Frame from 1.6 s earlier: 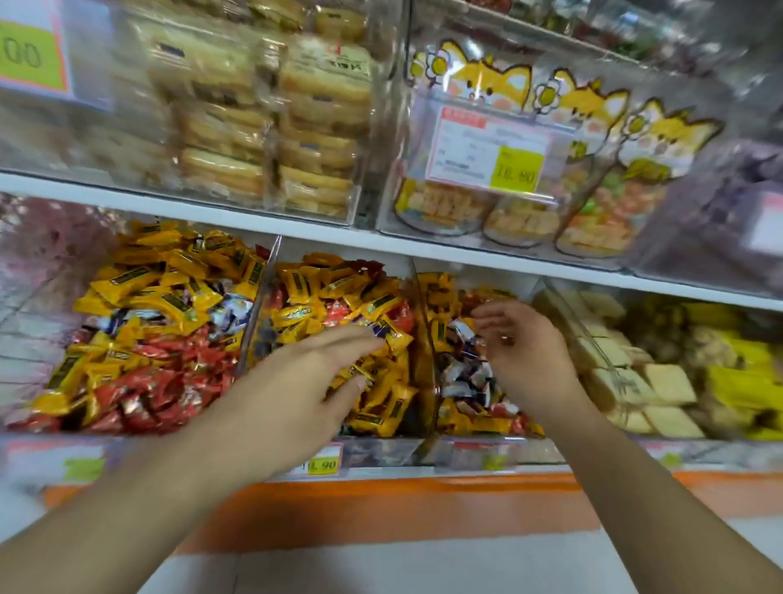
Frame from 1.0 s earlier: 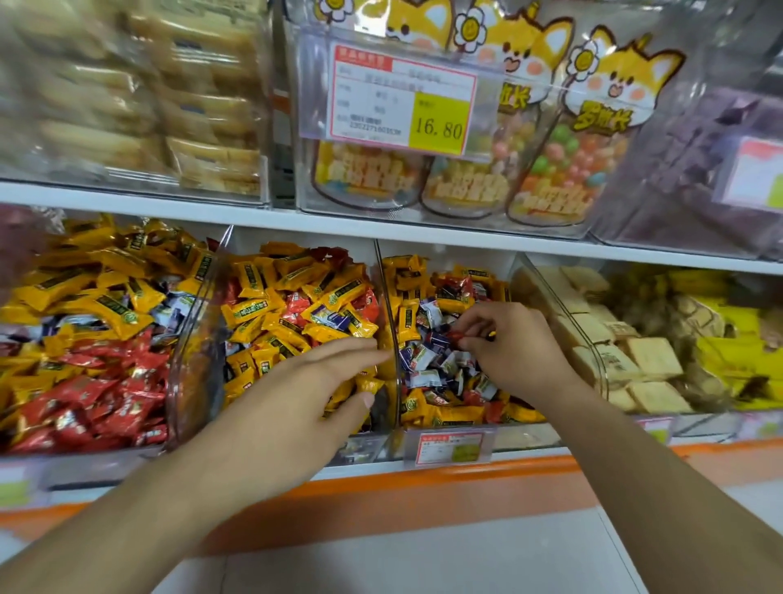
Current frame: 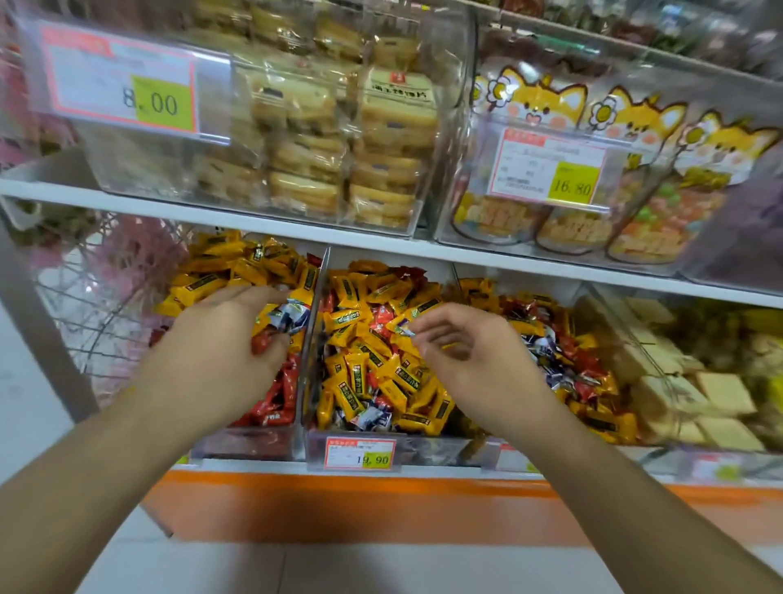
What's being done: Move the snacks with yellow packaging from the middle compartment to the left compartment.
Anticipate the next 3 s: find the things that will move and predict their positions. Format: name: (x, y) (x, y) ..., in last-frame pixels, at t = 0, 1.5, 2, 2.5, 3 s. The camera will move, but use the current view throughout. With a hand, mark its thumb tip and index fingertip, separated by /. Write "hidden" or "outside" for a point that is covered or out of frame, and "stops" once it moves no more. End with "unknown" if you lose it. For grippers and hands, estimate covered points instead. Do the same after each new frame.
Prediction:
red wrapped candy: hidden (540, 326) (478, 338) (329, 329) hidden
red wrapped candy: hidden hidden (470, 364) (244, 320) hidden
left hand: (289, 338)/(288, 293) (501, 385)/(512, 340) (464, 367)/(463, 326) (247, 317)/(237, 320) (346, 342)/(364, 309)
right hand: (421, 345)/(410, 336) (541, 318)/(539, 301) (472, 353)/(476, 329) (320, 340)/(318, 321) (420, 327)/(414, 306)

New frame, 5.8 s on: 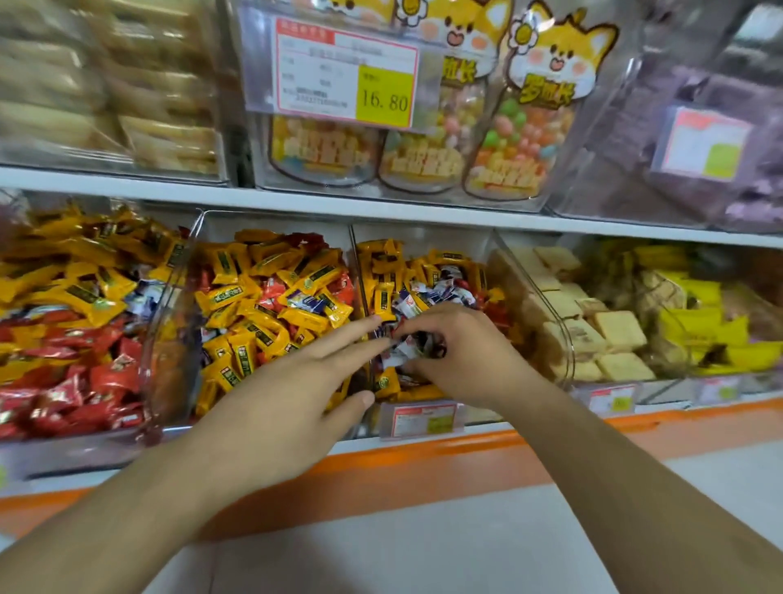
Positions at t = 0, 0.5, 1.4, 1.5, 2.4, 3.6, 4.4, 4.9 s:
purple and white wrapped candy: (401, 353) (435, 322) hidden hidden hidden hidden hidden hidden
red wrapped candy: hidden hidden hidden hidden hidden hidden (385, 365) (354, 328)
left hand: (388, 393)/(411, 326) (375, 389)/(399, 330) (312, 351)/(348, 309) (345, 376)/(380, 317) (361, 358)/(371, 293) (295, 317)/(310, 307) (358, 383)/(389, 325) (351, 354)/(351, 292)
right hand: (403, 363)/(394, 329) (426, 330)/(425, 312) (426, 306)/(405, 290) (447, 324)/(423, 313) (404, 316)/(401, 320) (410, 292)/(410, 279) (403, 367)/(380, 356) (375, 335)/(375, 337)

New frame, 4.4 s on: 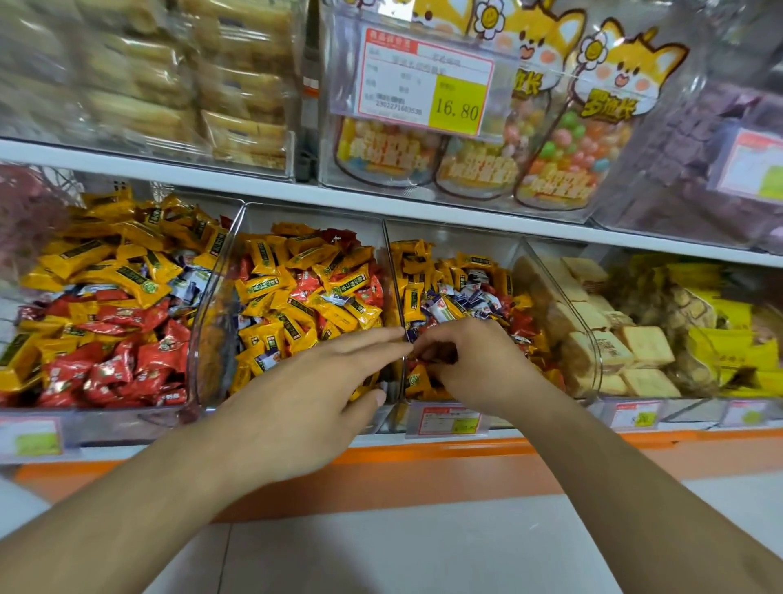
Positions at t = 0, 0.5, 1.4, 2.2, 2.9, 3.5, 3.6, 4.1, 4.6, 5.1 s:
red wrapped candy: (414, 364) (393, 325) hidden hidden hidden hidden hidden hidden hidden hidden
red wrapped candy: hidden hidden hidden hidden hidden hidden hidden hidden (493, 388) (479, 366)
left hand: (395, 379)/(429, 325) (391, 350)/(394, 290) (361, 344)/(362, 334) (369, 345)/(374, 317) (347, 360)/(360, 314) (350, 368)/(360, 346) (349, 367)/(361, 347) (382, 338)/(378, 285) (358, 346)/(383, 291) (409, 384)/(433, 339)
right hand: (431, 366)/(409, 355) (413, 333)/(413, 335) (445, 333)/(439, 335) (450, 304)/(451, 308) (420, 330)/(410, 320) (406, 322)/(402, 318) (414, 326)/(408, 327) (403, 309)/(402, 313) (503, 356)/(471, 352) (490, 370)/(481, 360)

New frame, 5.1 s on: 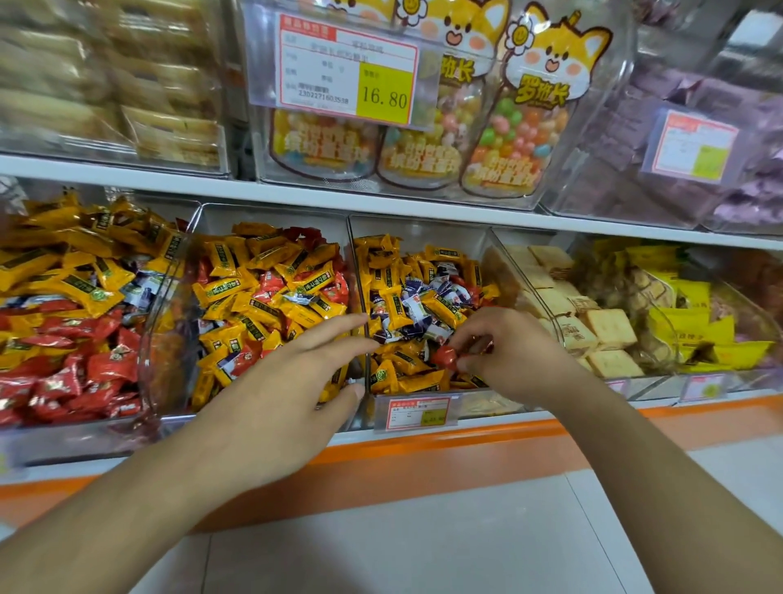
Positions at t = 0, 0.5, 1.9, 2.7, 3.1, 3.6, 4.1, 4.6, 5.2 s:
red wrapped candy: (445, 358) (324, 332) hidden hidden hidden hidden hidden hidden hidden
purple and white wrapped candy: hidden hidden hidden hidden (423, 324) (448, 291) hidden hidden hidden
left hand: (369, 380)/(392, 333) (337, 332)/(340, 318) (361, 367)/(384, 318) (313, 353)/(320, 278) (357, 374)/(355, 295) (336, 356)/(346, 311) (252, 318)/(265, 283) (352, 383)/(374, 302) (353, 384)/(371, 301)
right hand: (457, 361)/(448, 352) (359, 346)/(351, 324) (502, 330)/(489, 316) (435, 336)/(424, 283) (412, 338)/(406, 313) (433, 299)/(437, 281) (362, 257)/(356, 231) (423, 331)/(410, 277) (433, 315)/(422, 304)

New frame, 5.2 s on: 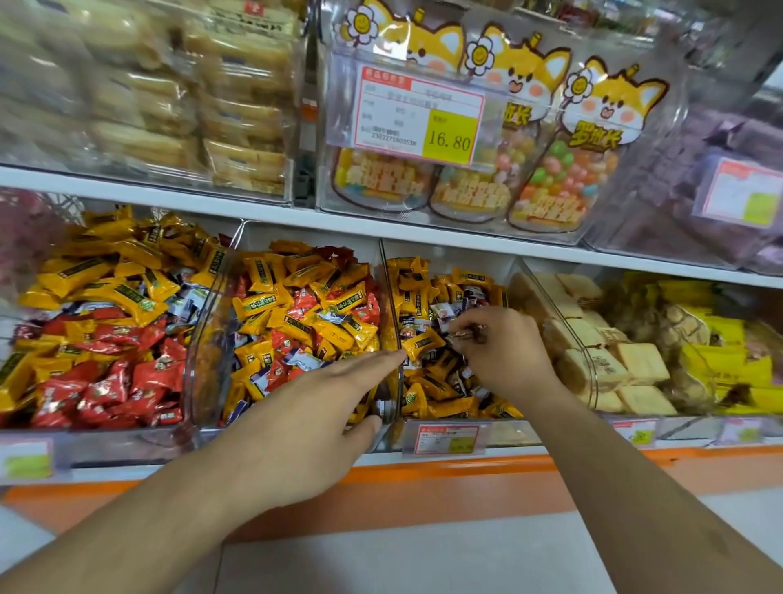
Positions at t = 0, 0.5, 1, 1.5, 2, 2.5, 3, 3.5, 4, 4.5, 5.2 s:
purple and white wrapped candy: (464, 333) (356, 318) hidden hidden hidden hidden hidden hidden hidden hidden hidden
red wrapped candy: hidden hidden hidden hidden hidden (516, 337) (516, 337) (514, 345) (523, 342) (525, 343) (334, 330)
red wrapped candy: hidden hidden hidden hidden hidden (553, 391) (553, 391) (553, 391) (553, 391) (506, 372) (408, 333)
left hand: (389, 408)/(411, 327) (302, 333)/(327, 299) (387, 383)/(423, 326) (386, 378)/(400, 339) (341, 362)/(353, 317) (462, 354)/(482, 322) (508, 335)/(530, 320) (513, 339)/(532, 331) (531, 336)/(533, 336) (531, 342)/(532, 341) (322, 330)/(312, 329)
right hand: (462, 340)/(452, 328) (365, 323)/(355, 284) (422, 369)/(410, 355) (456, 338)/(453, 344) (452, 348)/(436, 341) (573, 346)/(565, 338) (589, 352)/(585, 343) (588, 348)/(577, 335) (587, 350)/(577, 335) (552, 399)/(544, 375) (409, 335)/(414, 327)

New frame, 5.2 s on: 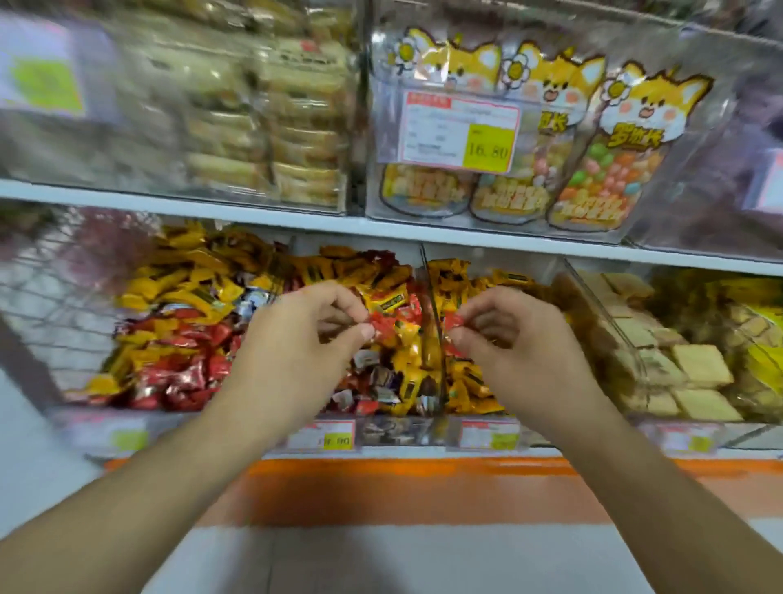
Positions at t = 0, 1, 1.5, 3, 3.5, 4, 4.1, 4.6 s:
red wrapped candy: hidden hidden hidden hidden hidden (545, 309) (555, 313) (475, 323)
left hand: (372, 328)/(364, 326) (365, 347)/(386, 325) (475, 365)/(473, 306) (367, 337)/(387, 300) unknown
right hand: (452, 333)/(457, 325) (487, 320)/(475, 314) (554, 324)/(541, 304) (496, 315)/(491, 296) (532, 299)/(529, 290) (544, 323)/(535, 305) (556, 330)/(543, 309) (465, 332)/(474, 317)

